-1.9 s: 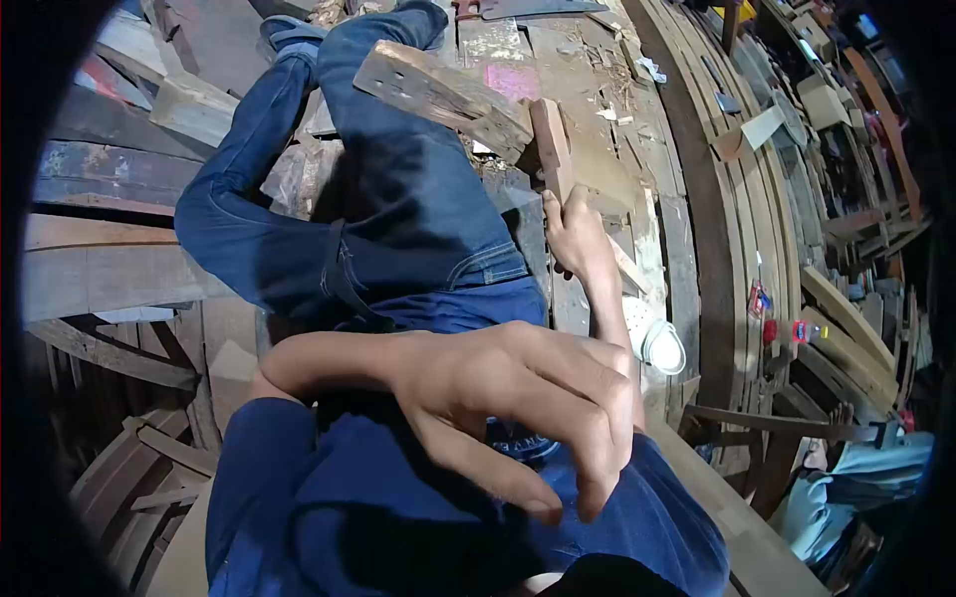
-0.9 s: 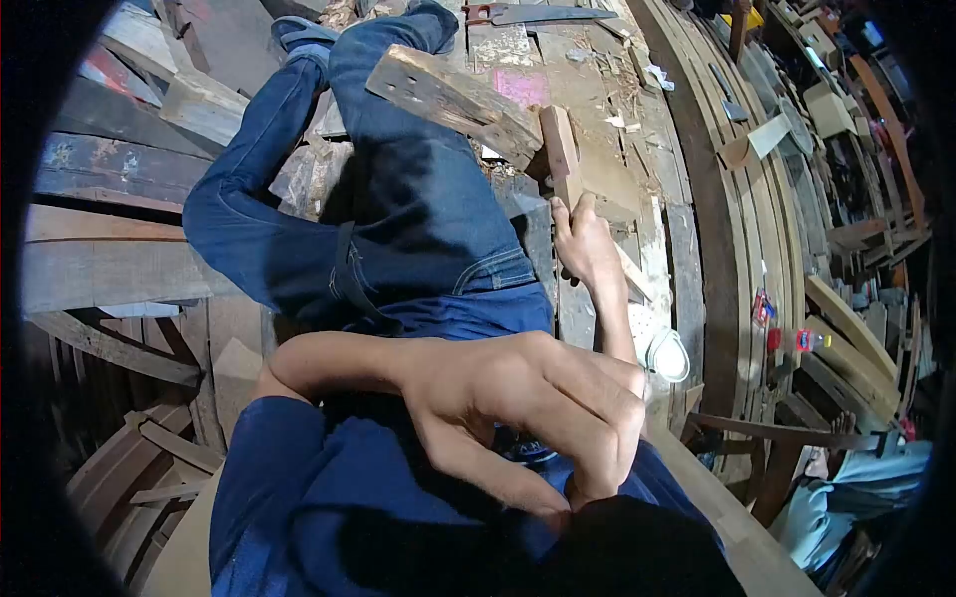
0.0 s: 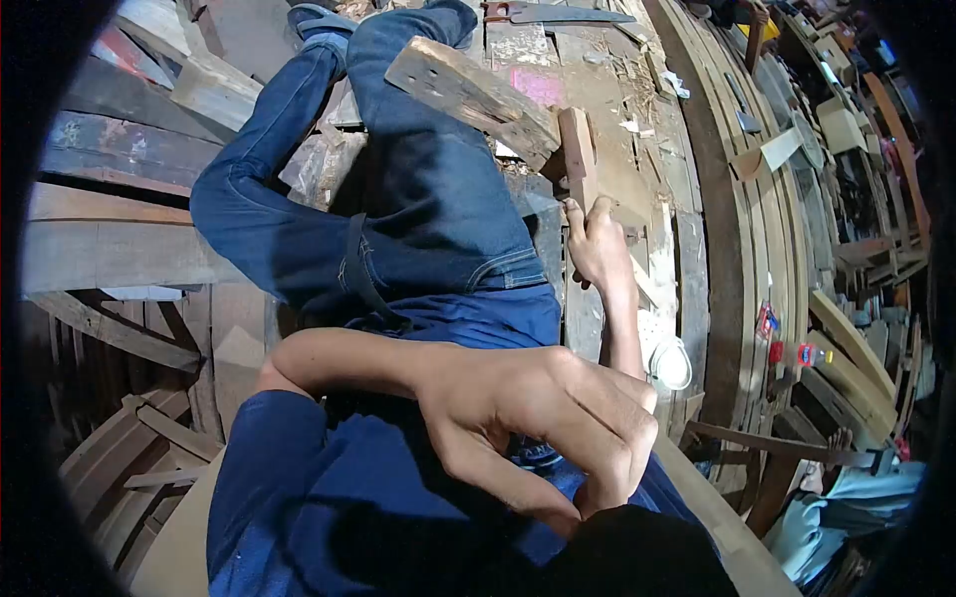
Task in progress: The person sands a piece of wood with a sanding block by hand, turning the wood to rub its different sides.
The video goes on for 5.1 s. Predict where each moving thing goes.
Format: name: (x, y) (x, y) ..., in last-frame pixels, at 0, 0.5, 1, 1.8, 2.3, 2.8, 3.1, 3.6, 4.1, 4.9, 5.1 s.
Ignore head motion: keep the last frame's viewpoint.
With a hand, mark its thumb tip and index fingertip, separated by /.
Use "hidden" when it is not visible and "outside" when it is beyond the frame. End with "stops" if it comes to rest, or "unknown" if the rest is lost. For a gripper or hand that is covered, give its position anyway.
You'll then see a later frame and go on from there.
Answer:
left hand: (565, 537)/(573, 528) (573, 532)/(582, 528) (570, 536)/(584, 531) outside/(611, 571) outside (442, 4)/outside outside (424, 3)/outside (571, 151)/(591, 98) outside outside

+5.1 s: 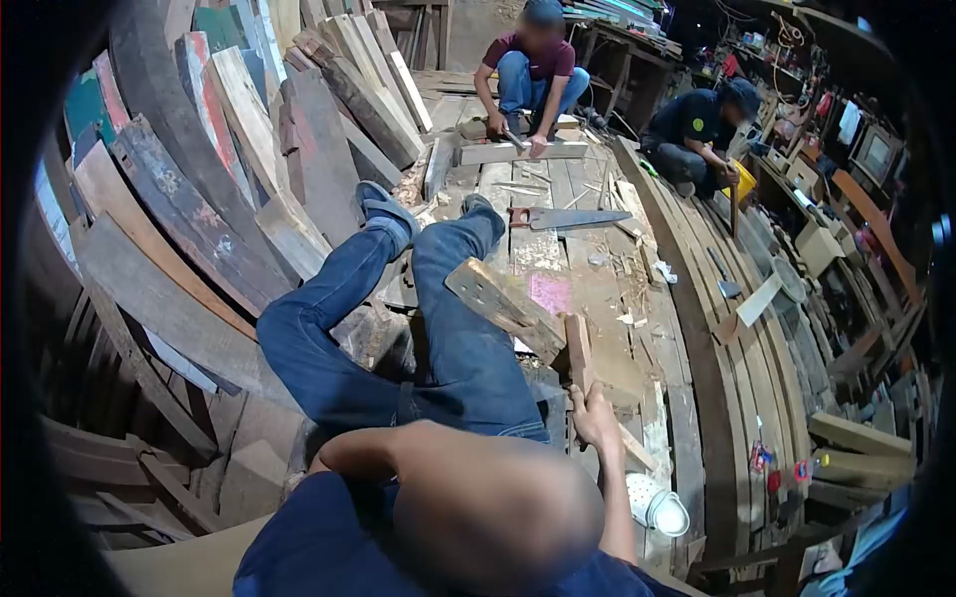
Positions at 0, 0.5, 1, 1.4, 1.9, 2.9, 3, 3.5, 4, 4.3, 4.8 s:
left hand: (506, 583)/(523, 570) (495, 295)/(492, 273) (474, 288)/(466, 256) (476, 281)/(466, 258) (475, 279)/(466, 259) (475, 280)/(461, 257) (475, 281)/(461, 258) (475, 280)/(463, 260) (475, 280)/(462, 258) (505, 299)/(508, 271) outside

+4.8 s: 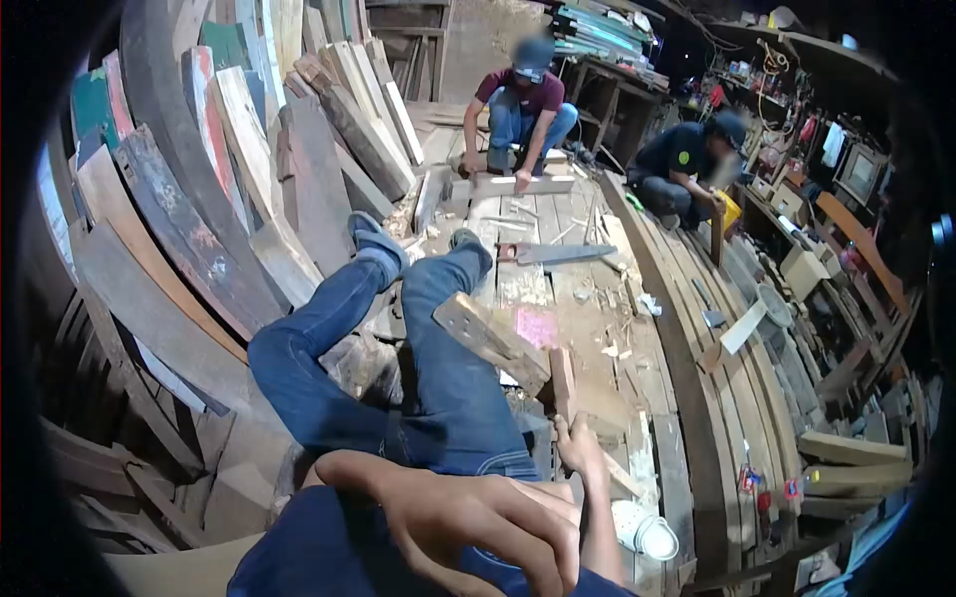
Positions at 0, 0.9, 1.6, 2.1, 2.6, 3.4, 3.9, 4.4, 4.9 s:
short wooden sanding block: (563, 388) (563, 389) (562, 389) (562, 389) (563, 389) (614, 303) (575, 318) stops
left hand: outside outside outside outside outside/(590, 592) outside/(604, 582) outside/(636, 591) outside/(584, 579) (555, 582)/(610, 562)
right hand: (560, 417)/(575, 426) (559, 418)/(576, 424) (558, 417)/(573, 426) (559, 419)/(576, 424) (556, 419)/(573, 423) (600, 339)/(608, 340) (566, 364)/(578, 365) (566, 367)/(578, 369) (562, 364)/(573, 362)

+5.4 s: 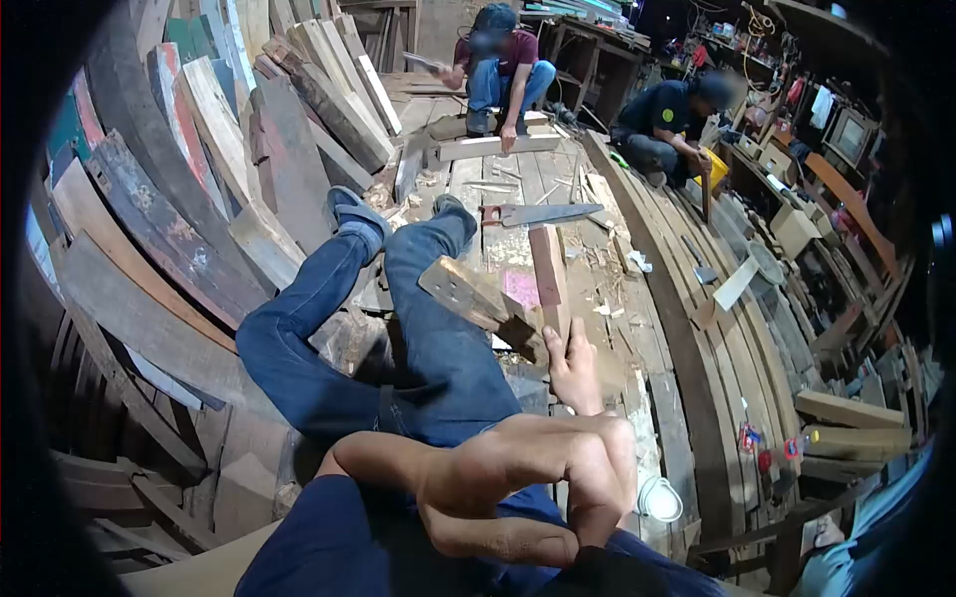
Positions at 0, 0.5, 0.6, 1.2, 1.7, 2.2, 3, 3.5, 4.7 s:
short wooden sanding block: (551, 282) (543, 290) (541, 290) (536, 304) (569, 346) (577, 353) (604, 379) (588, 362) (577, 350)
weathered wooden plank with holes: (480, 306) (480, 306) (480, 306) (480, 306) (489, 314) (499, 316) (513, 329) (509, 325) (531, 304)
left hand: (556, 574)/(598, 547) (551, 567)/(599, 534) (551, 573)/(596, 540) (554, 565)/(596, 536) (480, 222)/(461, 217) (498, 235)/(476, 241) (494, 257)/(475, 262) (497, 255)/(478, 262) (577, 387)/(572, 370)
right hand: (549, 328)/(558, 327) (542, 334)/(552, 336) (541, 336)/(552, 337) (537, 345)/(552, 349) (566, 373)/(576, 385) (571, 376)/(590, 351) (592, 391)/(605, 370) (587, 382)/(597, 364) (573, 374)/(587, 348)

